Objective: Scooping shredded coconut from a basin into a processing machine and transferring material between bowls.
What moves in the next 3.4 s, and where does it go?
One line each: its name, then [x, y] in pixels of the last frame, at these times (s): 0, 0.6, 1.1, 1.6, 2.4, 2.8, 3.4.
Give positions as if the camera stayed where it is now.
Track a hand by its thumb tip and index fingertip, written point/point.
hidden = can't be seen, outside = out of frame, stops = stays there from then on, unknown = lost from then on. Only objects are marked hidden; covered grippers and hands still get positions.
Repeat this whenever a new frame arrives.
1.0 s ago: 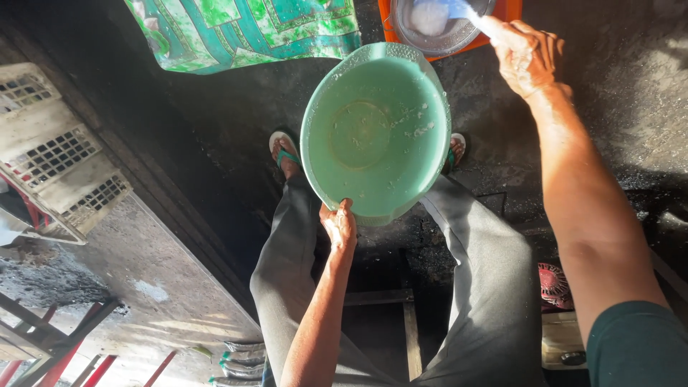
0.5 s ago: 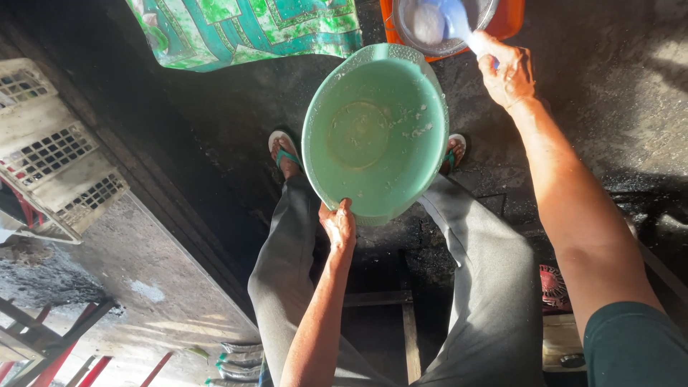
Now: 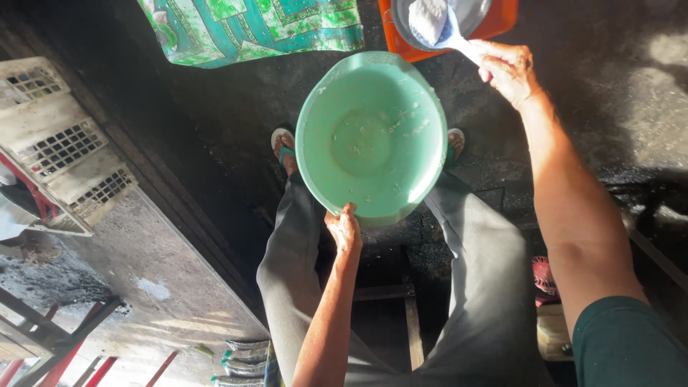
green plastic basin: [371, 138] [294, 214] [130, 222] [82, 185] outside outside outside
blue plastic scoop: [449, 34] outside hidden hidden outside outside outside
white lump of coconut pulp: [427, 18] outside hidden hidden hidden hidden hidden
left hand: [353, 206]/[349, 211] [261, 291]/[254, 296] [151, 313]/[153, 297] [152, 272]/[152, 275] outside outside outside
right hand: [484, 65]/[471, 43] outside unknown

